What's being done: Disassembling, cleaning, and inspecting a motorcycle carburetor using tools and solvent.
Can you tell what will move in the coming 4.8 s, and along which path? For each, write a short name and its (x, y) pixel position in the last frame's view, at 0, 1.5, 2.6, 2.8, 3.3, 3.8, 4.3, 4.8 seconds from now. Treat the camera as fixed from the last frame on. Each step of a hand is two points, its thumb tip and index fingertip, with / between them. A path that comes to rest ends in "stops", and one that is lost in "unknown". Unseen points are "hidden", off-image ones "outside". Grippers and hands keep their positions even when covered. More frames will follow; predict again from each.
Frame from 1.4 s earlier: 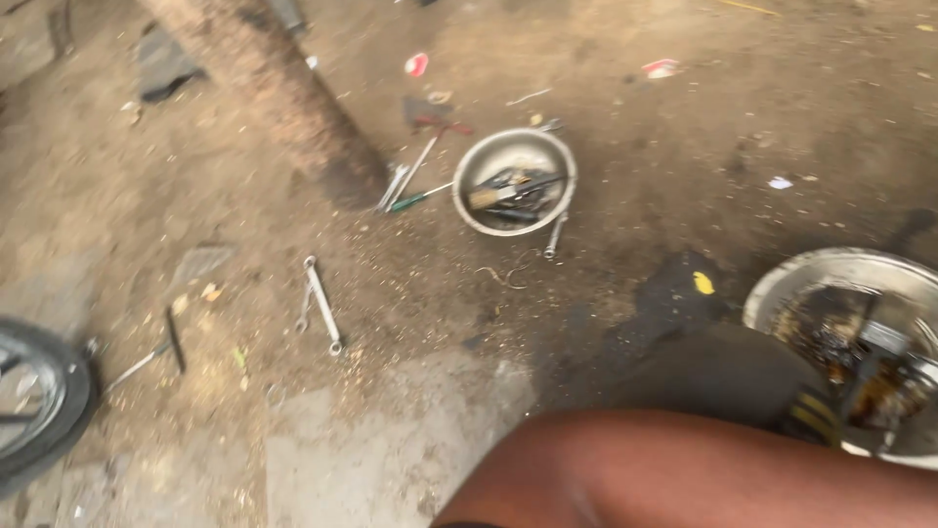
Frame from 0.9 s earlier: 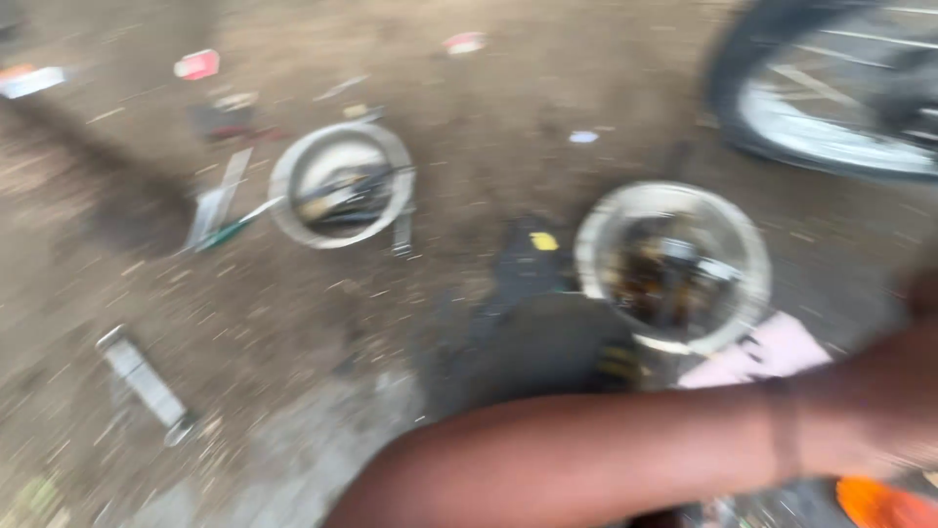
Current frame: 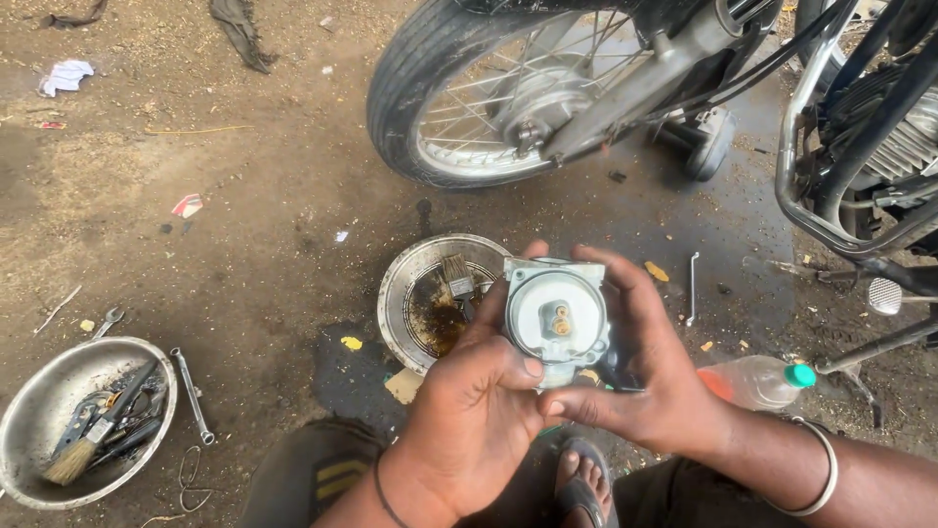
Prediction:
metal carburetor with white float: (558, 320) (562, 324) (542, 328) (539, 322) (530, 309) (526, 294) stops
left hand: (514, 364)/(544, 256) (523, 368)/(548, 258) (509, 362)/(544, 268) (512, 356)/(545, 276) (507, 346)/(530, 251) (544, 336)/(531, 265) (535, 334)/(523, 266) (538, 316)/(527, 274)
right hand: (555, 411)/(583, 256) (557, 416)/(585, 252) (540, 405)/(569, 253) (537, 401)/(568, 252) (532, 388)/(560, 241) (575, 366)/(620, 249) (576, 346)/(587, 322) (579, 346)/(578, 315)

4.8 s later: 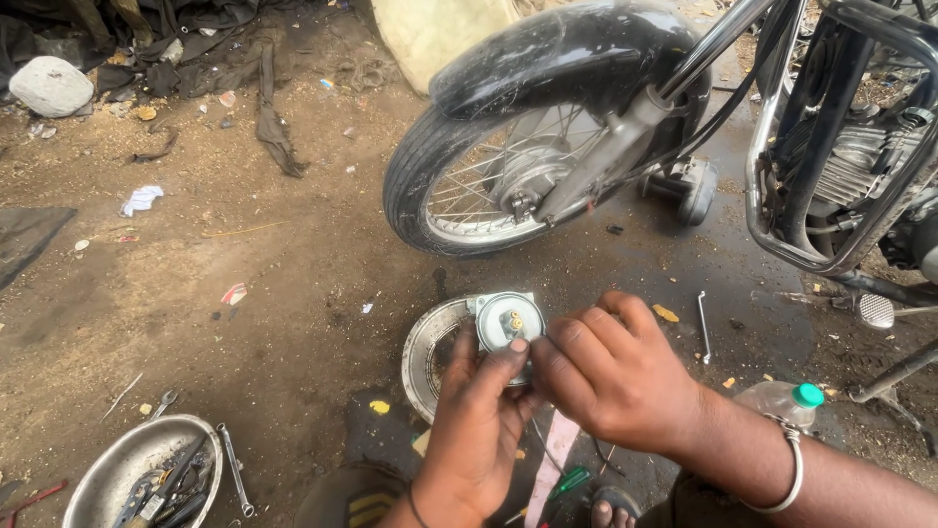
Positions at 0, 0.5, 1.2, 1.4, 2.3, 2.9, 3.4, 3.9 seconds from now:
metal carburetor with white float: (509, 326) (496, 313) (489, 315) (488, 316) (497, 324) (491, 320) (496, 316) (427, 299)
left hand: (514, 348)/(507, 314) (502, 331)/(493, 299) (498, 341)/(479, 290) (502, 347)/(474, 287) (512, 348)/(472, 291) (493, 336)/(483, 301) (499, 338)/(488, 298) (425, 314)/(433, 282)
right hand: (550, 371)/(543, 342) (531, 355)/(532, 327) (536, 352)/(535, 341) (535, 364)/(531, 348) (543, 348)/(552, 321) (593, 351)/(586, 340) (581, 348)/(577, 338) (602, 349)/(587, 331)

